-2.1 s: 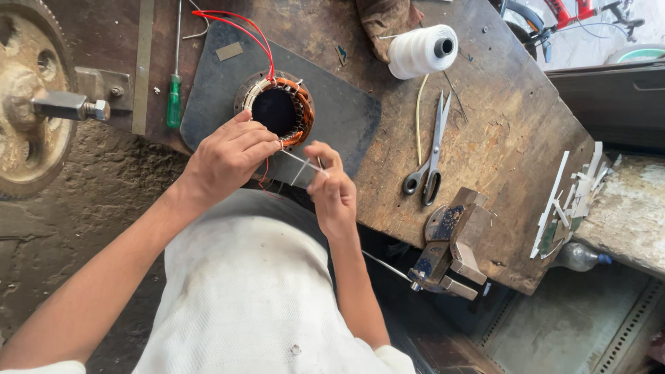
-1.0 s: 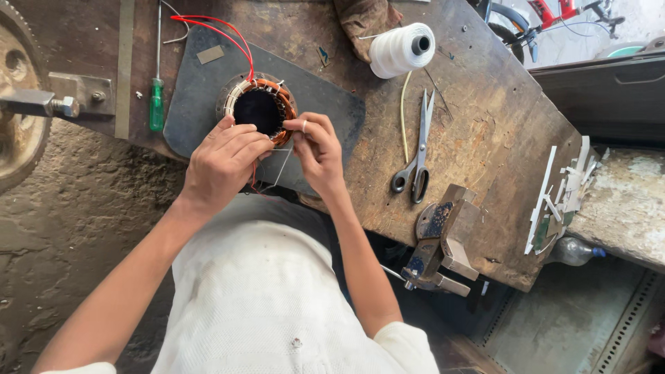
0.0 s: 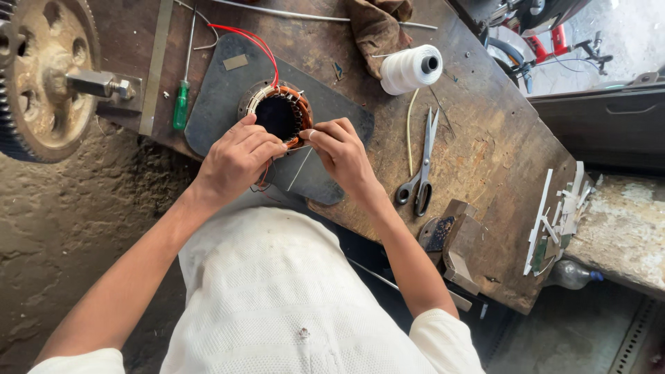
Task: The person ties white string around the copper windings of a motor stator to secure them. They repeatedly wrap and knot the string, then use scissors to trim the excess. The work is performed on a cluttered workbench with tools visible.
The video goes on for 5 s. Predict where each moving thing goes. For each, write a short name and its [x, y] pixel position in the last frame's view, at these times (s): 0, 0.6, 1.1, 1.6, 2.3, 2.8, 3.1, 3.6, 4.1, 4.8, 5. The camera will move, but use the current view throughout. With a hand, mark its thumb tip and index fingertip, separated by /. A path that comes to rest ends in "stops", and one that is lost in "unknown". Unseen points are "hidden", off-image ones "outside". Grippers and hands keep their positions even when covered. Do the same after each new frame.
motor stator with copper windings and red leads: [276, 115] [271, 119] [271, 122] [270, 122] [270, 130] [277, 147] [277, 144] [274, 136] [267, 125] [263, 122] [263, 120]
length of white string: [302, 164] [369, 231] [408, 293] [439, 262] [311, 142] [316, 113] [312, 112] [314, 116] [337, 130] [279, 206] [280, 202]
thin red wire lacing needle: hidden hidden hidden hidden hidden [302, 142] [302, 143] [293, 153] hidden hidden hidden
left hand: [285, 147]/[292, 140] [254, 155]/[271, 149] [256, 158]/[269, 157] [259, 160]/[271, 153] [262, 170]/[270, 162] [271, 177]/[273, 177] [274, 175]/[272, 176] [266, 170]/[267, 163] [249, 165]/[265, 154] [244, 155]/[257, 148] [245, 157]/[255, 149]
right hand: [307, 139]/[298, 124] [476, 299]/[479, 297] outside [657, 365]/[646, 342] [330, 156]/[310, 139] [315, 150]/[315, 138] [307, 148]/[305, 139] [304, 168]/[298, 157] [295, 165]/[308, 158] [303, 208]/[311, 185] [262, 160]/[258, 136]

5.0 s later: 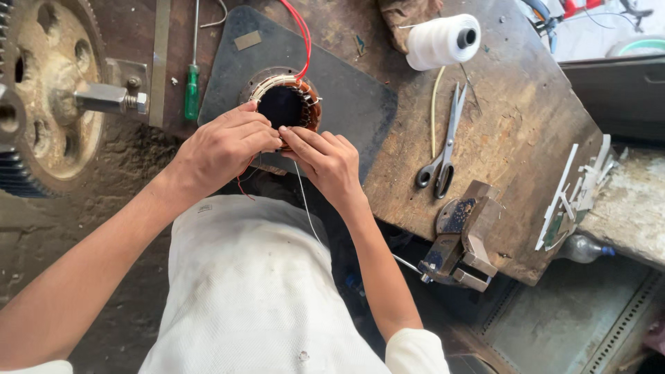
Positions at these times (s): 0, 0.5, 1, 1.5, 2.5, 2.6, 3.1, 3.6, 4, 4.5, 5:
length of white string: [303, 195] [295, 157] [289, 164] [294, 145] [302, 143] [303, 142] [299, 140] [306, 140] [288, 155] [294, 153] [364, 212]
left hand: [265, 148]/[276, 140] [267, 144]/[275, 142] [263, 143]/[270, 143] [269, 148]/[274, 143] [331, 64]/[350, 27] [335, 58]/[354, 15] [308, 121]/[313, 90] [286, 154]/[292, 128] [287, 149]/[295, 139] [291, 146]/[297, 136] [273, 150]/[273, 146]
right hand: [282, 149]/[279, 125] [297, 162]/[314, 142] [309, 187]/[291, 184] [285, 152]/[286, 130] [281, 135]/[290, 122] [281, 135]/[285, 117] [286, 141]/[286, 123] [288, 141]/[293, 121] [281, 153]/[277, 160] [295, 147]/[298, 149] [457, 287]/[460, 279]

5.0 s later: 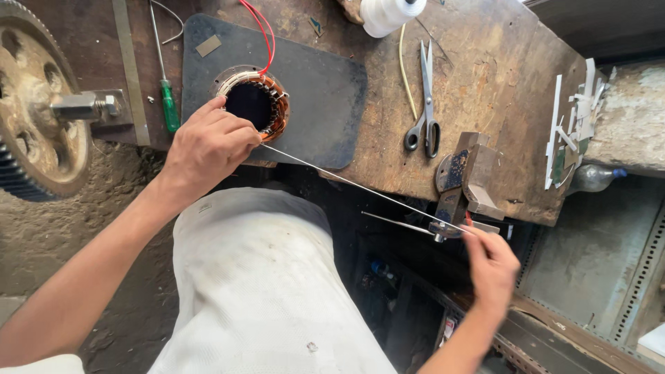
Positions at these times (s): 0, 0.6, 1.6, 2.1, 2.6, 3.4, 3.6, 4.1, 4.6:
motor stator with copper windings and red leads: [250, 104] [251, 110] [255, 122] [250, 111] stops
length of white string: [362, 187] [425, 227] [300, 146] [332, 138] [298, 142] [287, 152] [284, 146] [279, 137] [289, 155]
thin red wire lacing needle: [469, 218] hidden hidden hidden [312, 176] hidden hidden hidden hidden
left hand: [257, 142]/[255, 138] [260, 153]/[262, 145] [260, 167]/[263, 155] [256, 156]/[260, 145] [259, 151]/[261, 142] [260, 146]/[260, 139] [261, 146]/[263, 138] [258, 148]/[262, 140] [266, 143]/[262, 134]
right hand: [466, 236]/[468, 228] [596, 275]/[606, 271] [296, 146]/[276, 133] [285, 166]/[288, 160] [331, 191]/[338, 198] [299, 154]/[296, 175] [320, 144]/[305, 162] [280, 144]/[262, 131] [274, 146]/[262, 124]

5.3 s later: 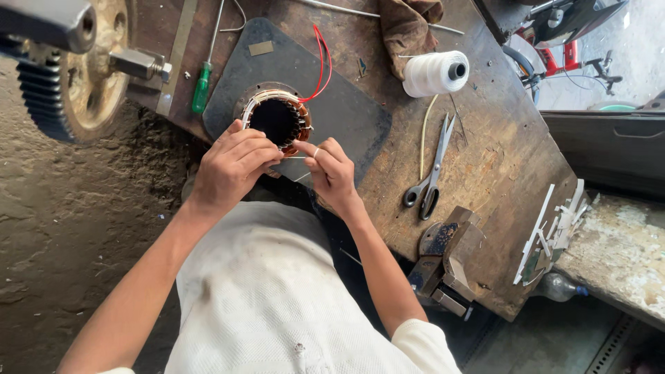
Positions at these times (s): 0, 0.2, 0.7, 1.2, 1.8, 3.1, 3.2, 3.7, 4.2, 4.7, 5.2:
motor stator with copper windings and red leads: [274, 119] [274, 119] [290, 104] [289, 106] [285, 125] [288, 107] [289, 107] stops
length of white string: [301, 158] [308, 160] [368, 232] [385, 240] [317, 150] [291, 159] [294, 159] [319, 142] [287, 192] [307, 172] [299, 146]
left hand: [281, 158]/[286, 148] [277, 157]/[282, 150] [276, 144]/[280, 140] [276, 147]/[283, 142] [272, 165]/[281, 156] [274, 146]/[281, 139] [273, 146]/[281, 139] [276, 146]/[281, 140] [281, 143]/[284, 138] [288, 140]/[290, 133] [293, 139]/[298, 129]
right hand: [290, 147]/[286, 126] [331, 136]/[311, 131] [463, 329]/[474, 319] [487, 302]/[496, 312] [312, 144]/[309, 126] [283, 176]/[286, 175] [273, 177]/[278, 175] [283, 158]/[289, 160] [332, 236]/[338, 224] [315, 178]/[297, 183] [293, 146]/[294, 123]

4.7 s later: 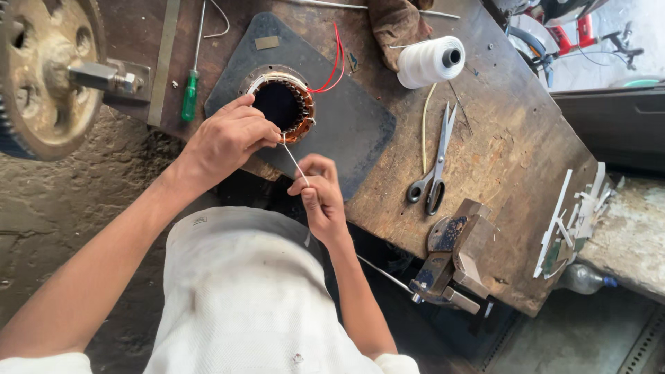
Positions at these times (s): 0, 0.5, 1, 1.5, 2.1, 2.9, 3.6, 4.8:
motor stator with copper windings and red leads: [277, 104] [277, 102] [276, 102] [278, 106] [280, 100] [279, 116] [280, 124] [281, 101]
length of white string: [300, 172] [291, 147] [299, 176] [338, 160] [376, 219] [293, 150] [338, 173] [299, 140]
left hand: [278, 141]/[280, 134] [282, 140]/[287, 129] [276, 139]/[286, 131] [292, 141]/[293, 133] [277, 141]/[280, 133] [274, 157]/[274, 146] [271, 163]/[277, 156] [277, 142]/[283, 130]
right hand: [309, 179]/[292, 184] [286, 148]/[284, 124] [282, 138]/[278, 118] [390, 172]/[374, 182] [470, 302]/[482, 295] [310, 148]/[311, 134] [320, 157]/[322, 146] [279, 165]/[285, 169]

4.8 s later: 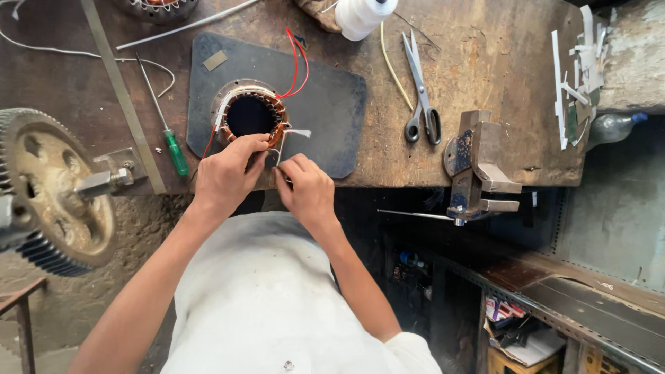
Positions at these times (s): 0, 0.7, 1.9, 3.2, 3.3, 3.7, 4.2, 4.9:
length of white string: [284, 140] [285, 136] [280, 188] [294, 169] [295, 168] [294, 166] stops
right hand: [278, 171]/[285, 171] [274, 153]/[284, 138] [353, 199]/[362, 181] [267, 151]/[257, 132] [270, 149]/[261, 135] [273, 142]/[263, 136] [268, 147]/[260, 134] [262, 140]/[254, 132]

